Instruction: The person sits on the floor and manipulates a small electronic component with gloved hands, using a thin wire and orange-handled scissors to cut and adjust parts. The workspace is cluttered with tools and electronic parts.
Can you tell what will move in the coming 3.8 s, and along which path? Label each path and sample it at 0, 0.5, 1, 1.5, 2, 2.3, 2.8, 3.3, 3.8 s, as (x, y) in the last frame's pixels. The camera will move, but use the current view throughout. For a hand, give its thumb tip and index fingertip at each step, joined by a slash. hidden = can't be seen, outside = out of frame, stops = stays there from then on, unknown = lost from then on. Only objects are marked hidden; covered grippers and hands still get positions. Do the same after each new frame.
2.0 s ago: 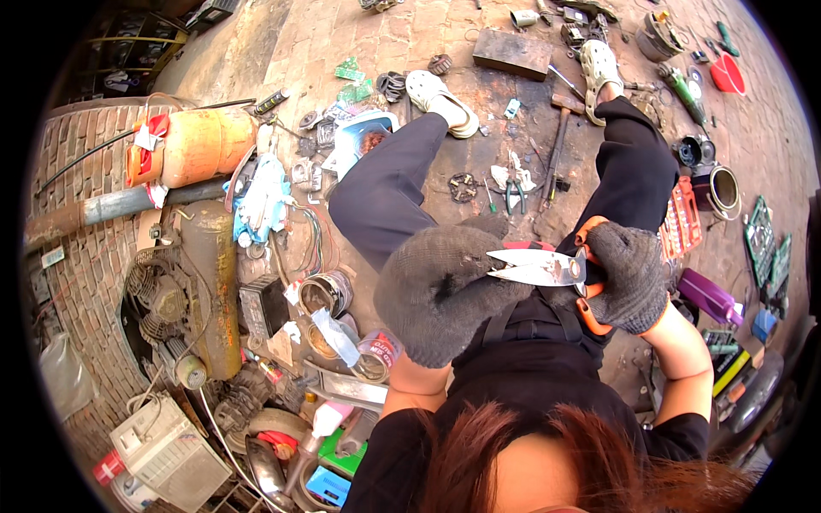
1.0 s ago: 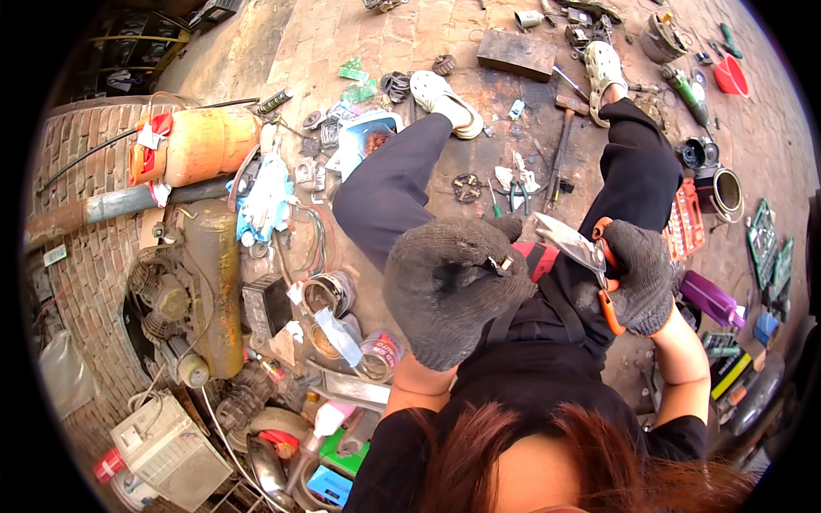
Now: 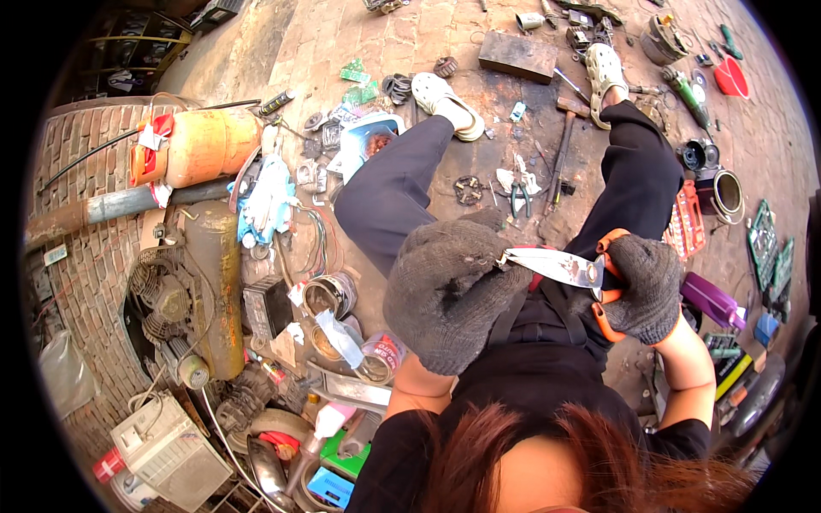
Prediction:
orange-handled scissors: (586, 273) (586, 274) (586, 272) (588, 277) (571, 278) (579, 263) (573, 276) stops
small electronic coil component: (503, 260) (504, 260) (504, 259) (501, 271) (499, 265) (488, 266) (483, 263) (485, 261) (487, 269)
left hand: (522, 272)/(483, 254) (520, 273)/(491, 261) (516, 271)/(492, 257) (518, 286)/(492, 280) (498, 264)/(482, 268) (509, 268)/(480, 257) (503, 278)/(460, 248) (505, 273)/(464, 248) (504, 277)/(471, 256)
right hand: (590, 303)/(610, 262) (589, 303)/(610, 263) (591, 300)/(611, 262) (593, 297)/(610, 260) (578, 303)/(589, 264) (580, 297)/(593, 246) (577, 308)/(593, 262) (572, 306)/(594, 269) (578, 300)/(592, 263)

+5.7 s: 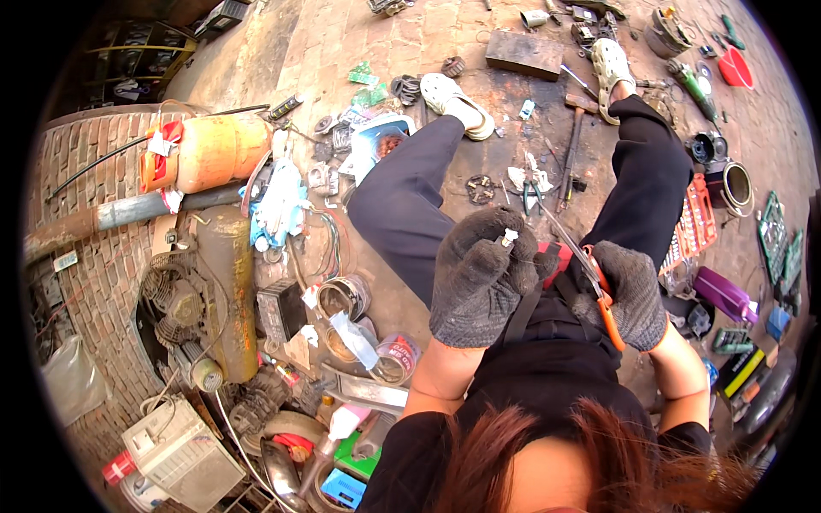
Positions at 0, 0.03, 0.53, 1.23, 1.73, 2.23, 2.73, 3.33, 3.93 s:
orange-handled scissors: (586, 267) (586, 267) (581, 268) (582, 275) (580, 287) (570, 272) (569, 267) stops
small electronic coil component: (508, 237) (508, 237) (507, 249) (510, 267) (503, 284) (502, 257) (507, 250) (500, 251) (493, 248)
left hand: (472, 257)/(503, 214) (470, 257)/(502, 215) (478, 274)/(492, 220) (507, 296)/(493, 239) (506, 297)/(501, 271) (504, 269)/(491, 239) (493, 264)/(502, 228) (513, 264)/(515, 228) (545, 257)/(537, 234)
right hand: (579, 303)/(586, 265) (580, 304)/(587, 265) (585, 302)/(602, 255) (592, 308)/(605, 259) (588, 311)/(600, 268) (578, 295)/(586, 260) (585, 291)/(588, 250) (575, 296)/(587, 250) (580, 295)/(590, 244)

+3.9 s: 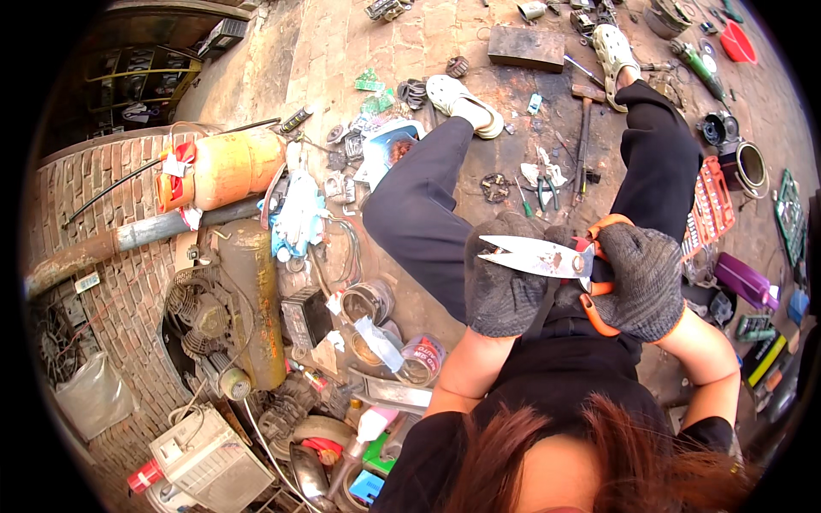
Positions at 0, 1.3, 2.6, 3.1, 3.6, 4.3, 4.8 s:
orange-handled scissors: (575, 263) (573, 261) (573, 258) (588, 240) (588, 260) (587, 260) (585, 254)
left hand: (554, 258)/(545, 235) (546, 245)/(531, 205) (484, 253)/(495, 211) (487, 267)/(494, 241) (517, 269)/(490, 245) (503, 272)/(489, 248) (498, 266)/(485, 249)
right hand: (592, 293)/(599, 241) (595, 291)/(598, 240) (584, 279)/(593, 239) (579, 279)/(591, 230) (602, 281)/(609, 229) stops

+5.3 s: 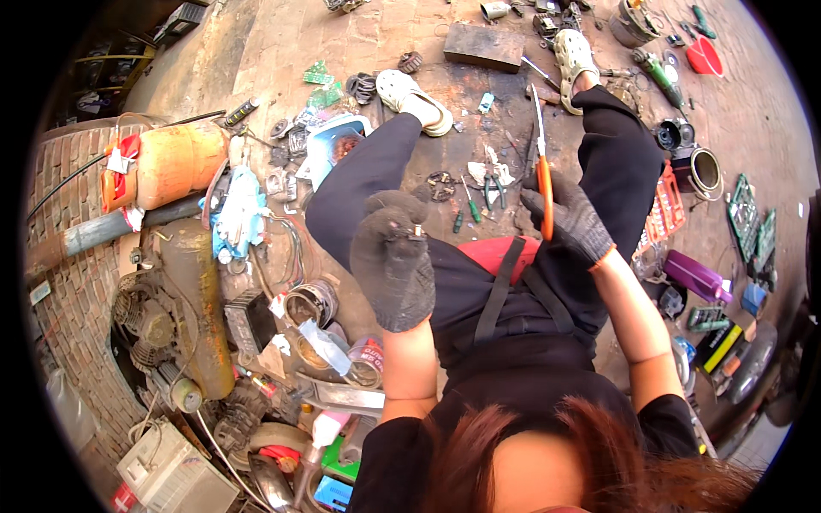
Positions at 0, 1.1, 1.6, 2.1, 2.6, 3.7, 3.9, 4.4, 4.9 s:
orange-handled scissors: (543, 156) (470, 108) stops
small electronic coil component: (416, 231) hidden (455, 177) (441, 253) (463, 269) (376, 214) (400, 207) (487, 249) (498, 287)
left hand: (409, 239)/(411, 221) (424, 142)/(430, 127) (447, 182)/(449, 166) (418, 246)/(432, 245) (444, 270)/(458, 256) (373, 225)/(363, 211) (386, 213)/(391, 200) (471, 250)/(481, 235) (482, 294)/(477, 270)
right hand: (524, 196)/(528, 188) (417, 168)/(421, 156) (385, 386)/(386, 374) (536, 277)/(545, 233) (554, 189)/(548, 186) (560, 133)/(569, 122) (560, 127)/(575, 97) (515, 255)/(517, 213) (515, 293)/(521, 269)

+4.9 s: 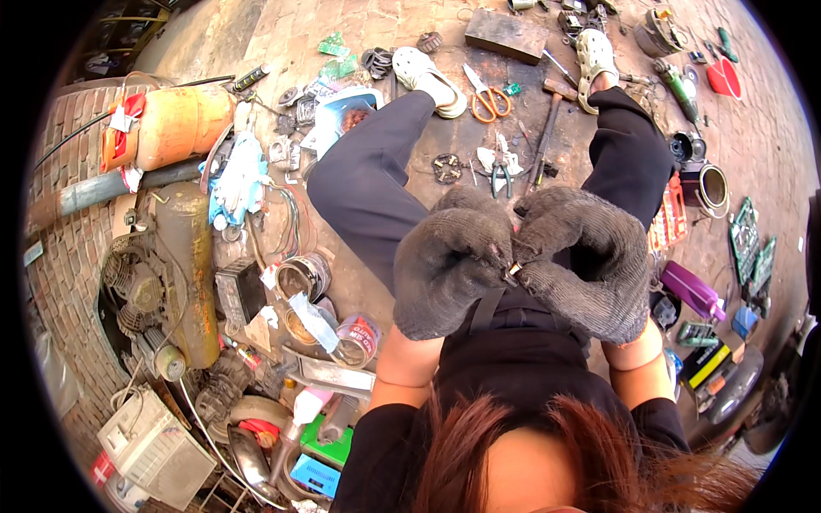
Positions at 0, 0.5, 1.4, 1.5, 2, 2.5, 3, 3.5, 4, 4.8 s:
small electronic coil component: (512, 269) (509, 250) (519, 248) (521, 249) (511, 254) (504, 247) (518, 250) (488, 240) (493, 242) (444, 242)
thin copper wire: hidden hidden hidden hidden hidden hidden hidden hidden (513, 232) (530, 186)
left hand: (499, 273)/(492, 248) (505, 250)/(490, 230) (523, 276)/(513, 224) (524, 277)/(516, 230) (514, 279)/(509, 232) (507, 261)/(496, 227) (515, 261)/(505, 235) (487, 250)/(470, 228) (493, 253)/(476, 230) (443, 249)/(428, 226)
right hand: (528, 278)/(536, 253) (513, 263)/(517, 229) (531, 262)/(533, 226) (531, 270)/(532, 232) (529, 271)/(526, 231) (534, 263)/(540, 225) (558, 264)/(563, 236) (559, 264)/(561, 195) (539, 228)/(539, 217) (616, 189)/(639, 132)

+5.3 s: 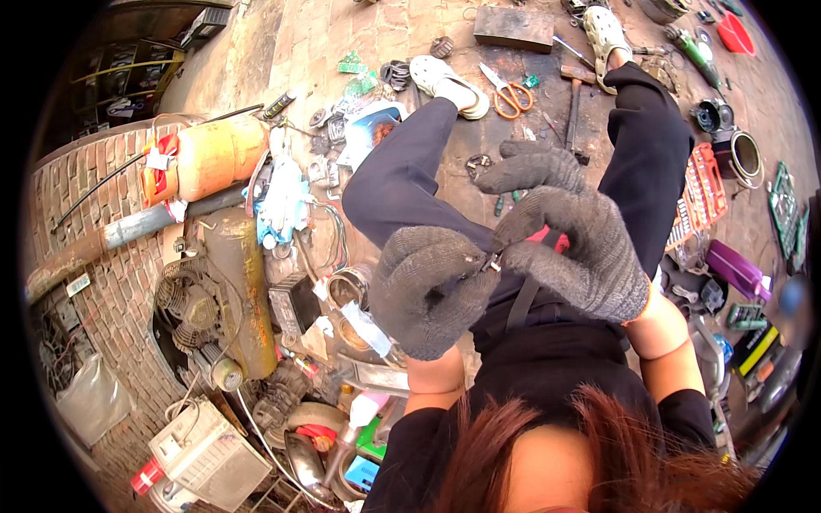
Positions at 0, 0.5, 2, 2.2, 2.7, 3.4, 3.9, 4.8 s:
small electronic coil component: (493, 263) (502, 257) (411, 233) (385, 236) (434, 253) (445, 246) (436, 255) (396, 238)
thin copper wire: hidden hidden (560, 163) (548, 158) (452, 243) (507, 217) (516, 248) (583, 201)
left hand: (486, 269)/(466, 252) (507, 266)/(492, 241) (418, 241)/(396, 223) (406, 245)/(372, 226) (452, 264)/(424, 245) (462, 256)/(438, 236) (464, 272)/(431, 244) (407, 251)/(386, 229)
right hand: (515, 264)/(510, 236) (518, 246)/(513, 238) (720, 120)/(704, 90) (716, 92)/(702, 74) (593, 167)/(574, 89) (567, 196)/(564, 203) (658, 211)/(624, 231) (742, 140)/(727, 115)

